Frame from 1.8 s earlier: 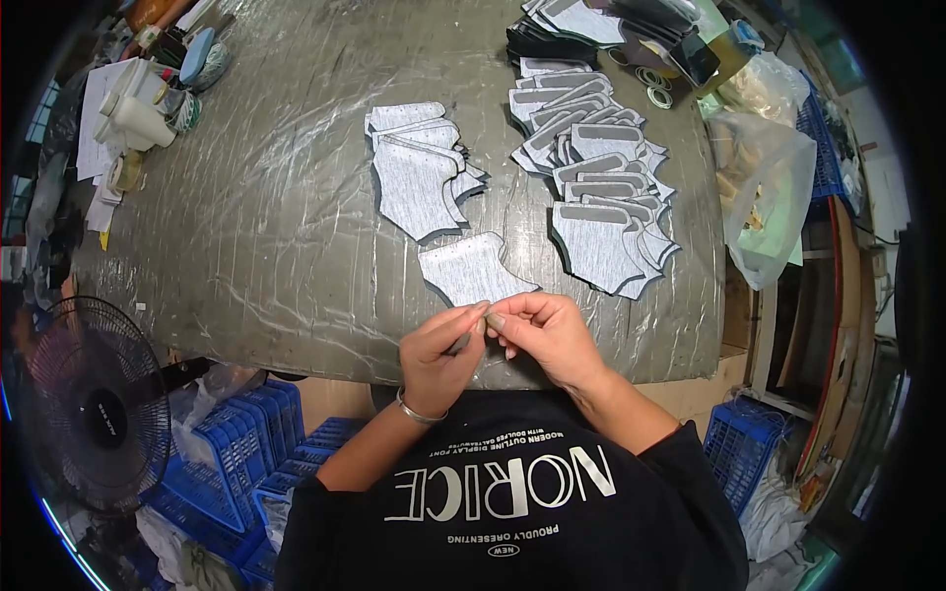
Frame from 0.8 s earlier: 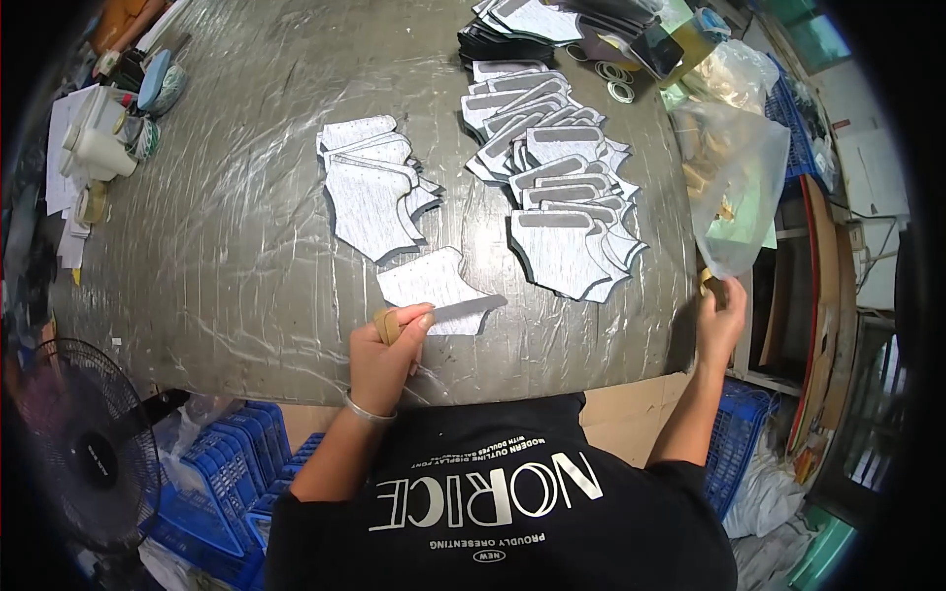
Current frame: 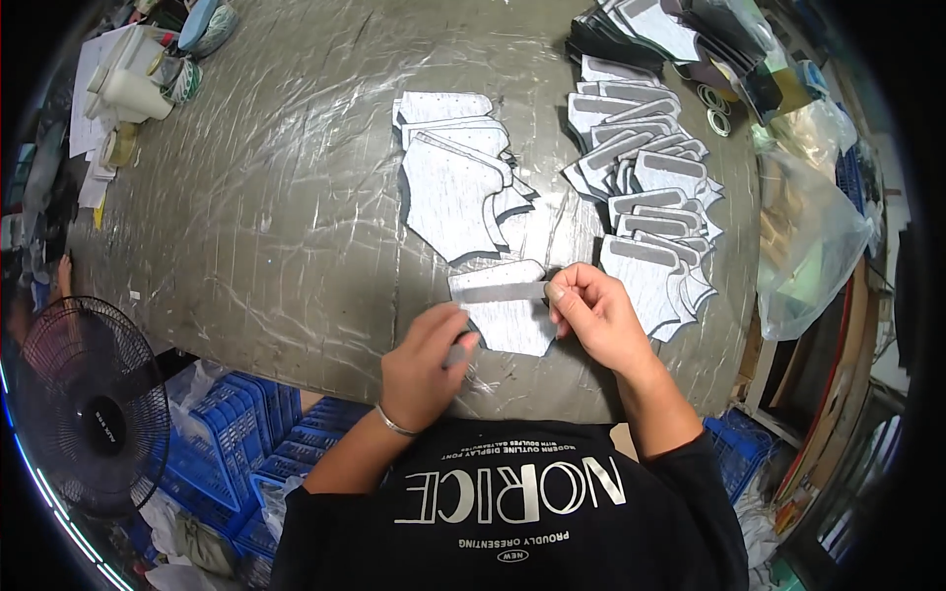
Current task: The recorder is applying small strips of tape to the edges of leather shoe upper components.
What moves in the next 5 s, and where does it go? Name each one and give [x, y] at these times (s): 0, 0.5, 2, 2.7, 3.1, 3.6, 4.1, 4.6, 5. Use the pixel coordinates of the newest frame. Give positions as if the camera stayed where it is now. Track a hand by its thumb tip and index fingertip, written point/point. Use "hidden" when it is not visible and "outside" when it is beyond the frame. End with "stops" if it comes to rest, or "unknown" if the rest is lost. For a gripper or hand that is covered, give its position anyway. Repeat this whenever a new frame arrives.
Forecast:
light grey shoe upper panel: [507, 313] [505, 311] [666, 292] [642, 288] stops
light grey shoe upper panel: [451, 197] [451, 197] [451, 197] [498, 311] [517, 329] stops
grey adhesive strip: [503, 293] [497, 283] hidden [644, 257] stops
grey adhesive strip: hidden hidden hidden hidden [515, 380] [518, 370] [526, 389] [535, 347] [509, 300]
small bunch of paper-backed strips: [460, 352] [474, 352] hidden [425, 333] [489, 394] [493, 389] [492, 401] [444, 336] [460, 340]
left hand: [466, 338]/[453, 306] [478, 354]/[474, 317] [424, 307]/[427, 301] [444, 334]/[454, 311] [515, 375]/[525, 356] [516, 373]/[525, 350] [524, 396]/[535, 388] [484, 338]/[486, 329] [467, 325]/[463, 300]
right hand: [550, 291]/[549, 300] [539, 280]/[542, 291] [582, 292]/[614, 238] [518, 381]/[517, 334] [537, 367]/[525, 365] [540, 363]/[526, 359] [574, 372]/[569, 374] [695, 349]/[701, 335] [549, 320]/[548, 326]

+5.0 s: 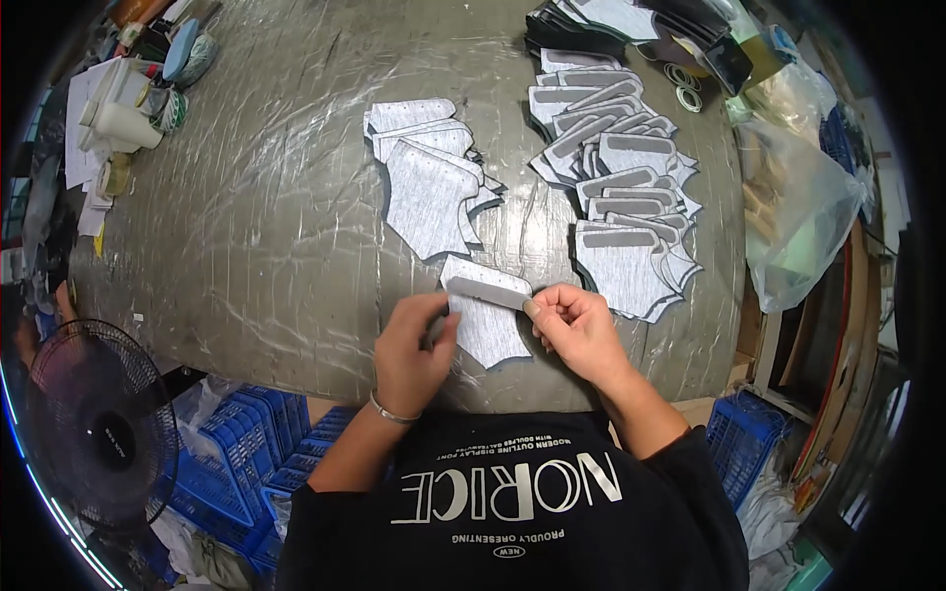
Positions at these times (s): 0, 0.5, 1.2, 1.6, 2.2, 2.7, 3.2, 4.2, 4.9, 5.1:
light grey shoe upper panel: [488, 319] [487, 312] [490, 317] [494, 318] [630, 277] stops
light grey shoe upper panel: [429, 201] [429, 201] [429, 201] [429, 201] [426, 205] [465, 295] stops
grey adhesive strip: [488, 293] [488, 283] [487, 282] [489, 278] [629, 246] stops
grey adhesive strip: hidden hidden hidden hidden hidden hidden [485, 364] [504, 363] [523, 313] [511, 313]
yellow backing paper: hidden hidden hidden hidden hidden hidden hidden [522, 365] [761, 321] hidden
small bunch of paper-backed strips: [443, 335] [462, 338] [466, 333] hidden hidden hidden [468, 381] hidden [432, 313] [421, 319]
left hand: [449, 320]/[442, 296] [463, 333]/[462, 306] [465, 334]/[463, 305] [463, 327]/[462, 301] [396, 314]/[417, 296] [433, 336]/[437, 307] [488, 356]/[497, 331] [508, 367]/[520, 354] [470, 313]/[470, 312] [459, 315]/[460, 317]
right hand: [529, 309]/[529, 315] [522, 297]/[522, 307] [522, 293]/[535, 306] [517, 298]/[530, 285] [434, 283]/[432, 214] [507, 339]/[491, 322] [506, 345]/[498, 347] [530, 359]/[523, 365] [759, 326]/[766, 321] [686, 312]/[697, 294]

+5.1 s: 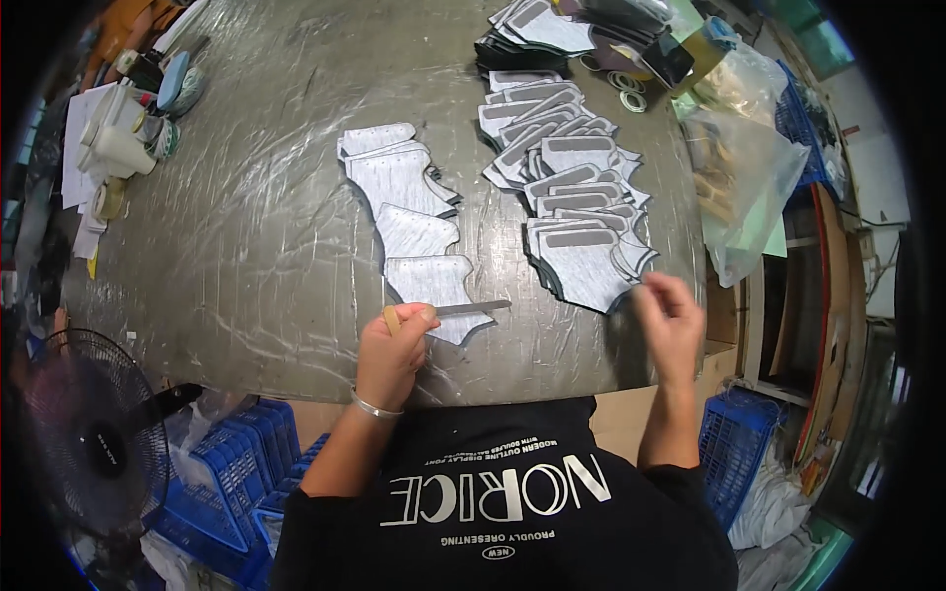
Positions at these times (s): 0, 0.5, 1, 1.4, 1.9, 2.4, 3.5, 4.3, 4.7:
light grey shoe upper panel: [433, 290] [433, 290] [436, 298] [442, 303] [442, 302] [559, 263] stops
grey adhesive strip: [473, 307] [437, 283] [437, 276] [435, 277] [436, 270] [557, 229] stops
small bunch of paper-backed strips: [392, 319] [404, 327] [416, 334] [418, 332] [395, 324] [371, 315] hidden hidden hidden
left hand: [426, 313]/[428, 316] [415, 320]/[408, 297] [420, 327]/[413, 301] [419, 326]/[413, 302] [419, 321]/[411, 297] [381, 312]/[382, 294] [456, 347]/[457, 325] [463, 349]/[463, 326] [466, 351]/[466, 330]
right hand: [646, 296]/[655, 278] [472, 285]/[475, 294] [467, 273]/[473, 285] [465, 274]/[475, 287] [462, 282]/[481, 264] [474, 299]/[479, 242] [471, 334]/[461, 335] [474, 338]/[467, 336] [480, 338]/[470, 337]

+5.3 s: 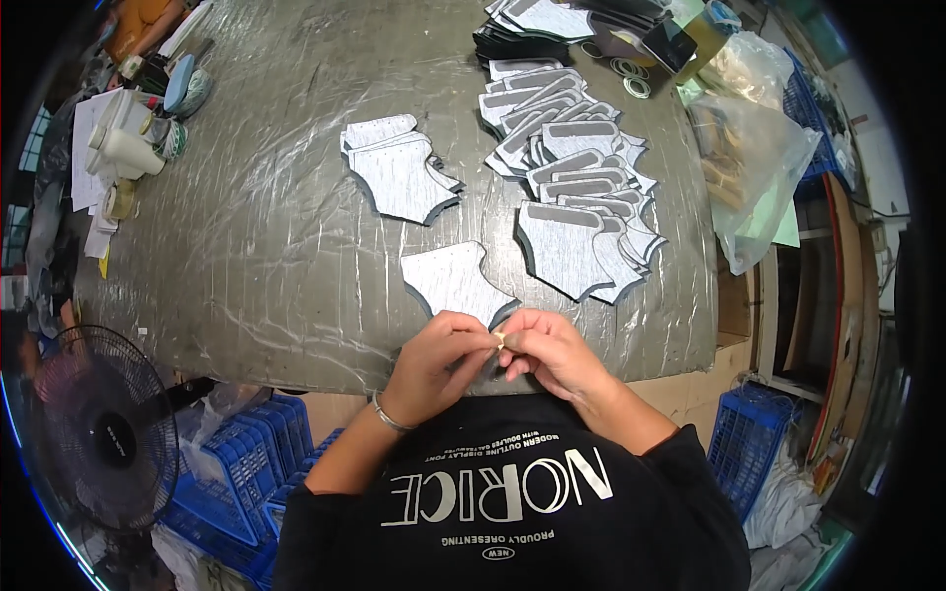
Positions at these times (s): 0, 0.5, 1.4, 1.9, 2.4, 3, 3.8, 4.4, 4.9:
light grey shoe upper panel: [451, 281] [451, 281] [457, 295] [459, 295] [461, 294] [482, 275] [570, 170] [592, 243] [592, 243]
light grey shoe upper panel: [402, 183] [402, 183] [402, 183] [402, 183] [402, 183] [402, 183] [410, 204] [392, 232] [411, 250]
stack of plain shoe panels: [396, 164] [396, 164] [396, 164] [396, 164] [396, 164] [396, 164] [403, 180] [386, 194] [403, 180]
grey adhesive strip: [485, 344] [492, 301] [442, 268] [445, 264] [445, 263] [469, 244] [568, 151] [577, 200] [577, 200]
yellow backing paper: [500, 340] [736, 293] hidden hidden hidden hidden hidden hidden hidden
left hand: [482, 351]/[493, 338] [449, 317]/[453, 308] [440, 331]/[428, 293] [440, 330]/[429, 295] [439, 328]/[429, 295] [431, 309]/[410, 270] [424, 155]/[391, 125] [350, 183]/[323, 152] [360, 216]/[334, 181]
right hand: [511, 335]/[505, 338] [745, 299]/[751, 291] [475, 266]/[479, 278] [475, 261]/[482, 276] [473, 257]/[494, 271] [509, 252]/[514, 238] [555, 208]/[611, 145] [444, 267]/[441, 206] [481, 258]/[477, 212]

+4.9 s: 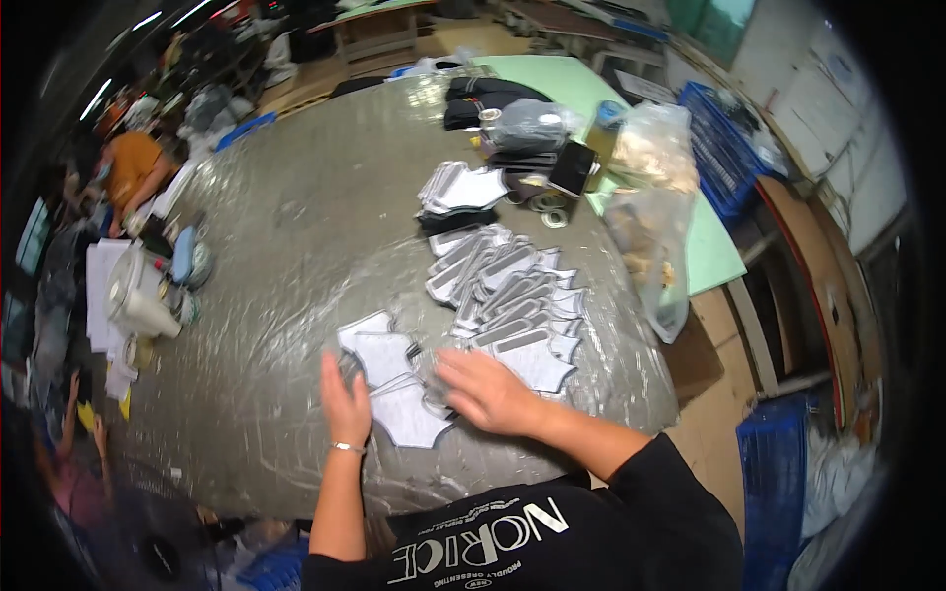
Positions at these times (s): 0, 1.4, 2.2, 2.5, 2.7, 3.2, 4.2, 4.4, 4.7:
thick bunch of tan paper-backed strips: hidden hidden hidden hidden hidden hidden [480, 391] [479, 474] [437, 495]
left hand: [362, 382]/[337, 356] [623, 226]/[620, 221] [614, 229]/[612, 224] [605, 230]/[605, 223] [623, 238]/[625, 228] [606, 228]/[607, 220] [491, 395]/[508, 383] [485, 453]/[495, 456] [432, 480]/[444, 472]
right hand: [457, 400]/[447, 369] [608, 237]/[608, 231] [604, 233]/[604, 231] [594, 236]/[592, 226] [606, 248]/[601, 242] [604, 245]/[601, 246] [550, 375]/[549, 380] [488, 445]/[460, 426] [447, 457]/[421, 425]

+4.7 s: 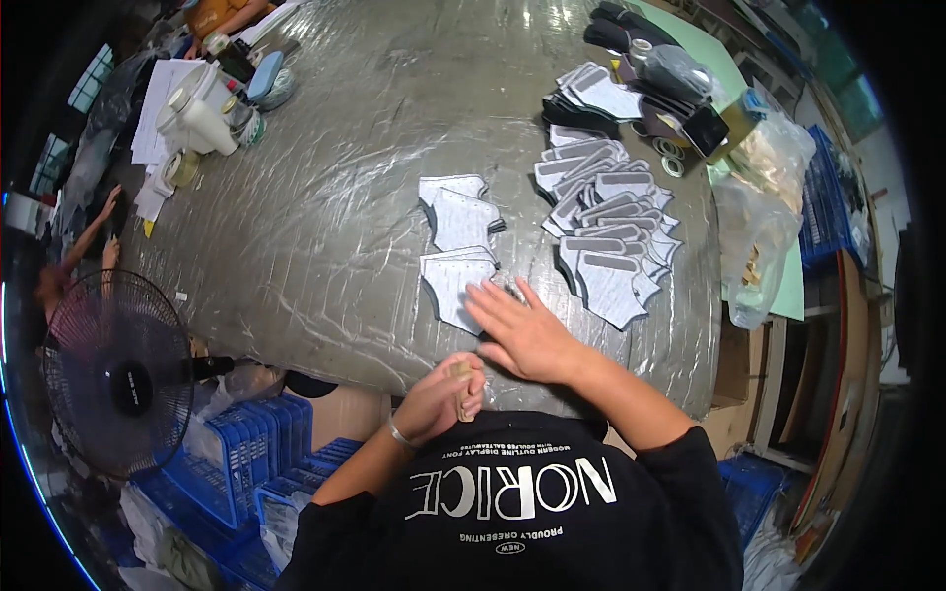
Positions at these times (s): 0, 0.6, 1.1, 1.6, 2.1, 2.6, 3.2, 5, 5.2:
light grey shoe upper panel: [458, 291] [465, 312] [470, 311] [475, 310] [481, 309] [481, 309] [481, 309] [465, 311] [465, 314]
grey adhesive strip: hidden hidden [500, 347] [526, 339] [516, 329] [517, 333] [537, 329] [472, 310] [470, 311]
thick bunch of tan paper-backed strips: [464, 390] [425, 330] [445, 336] [467, 342] [492, 349] [493, 341] [465, 334] hidden hidden
left hand: [466, 372]/[481, 368] [434, 329]/[444, 318] [486, 339]/[491, 322] [531, 343]/[532, 320] [517, 332]/[524, 317] [517, 329]/[524, 313] [501, 334]/[503, 330] [458, 357]/[457, 331] [458, 357]/[457, 330]
right hand: [490, 353]/[477, 308] [493, 383]/[483, 346] [517, 343]/[514, 336] [546, 319]/[540, 328] [536, 325]/[523, 323] [542, 326]/[532, 327] [740, 339]/[746, 332] [499, 314]/[504, 324] [498, 314]/[512, 319]

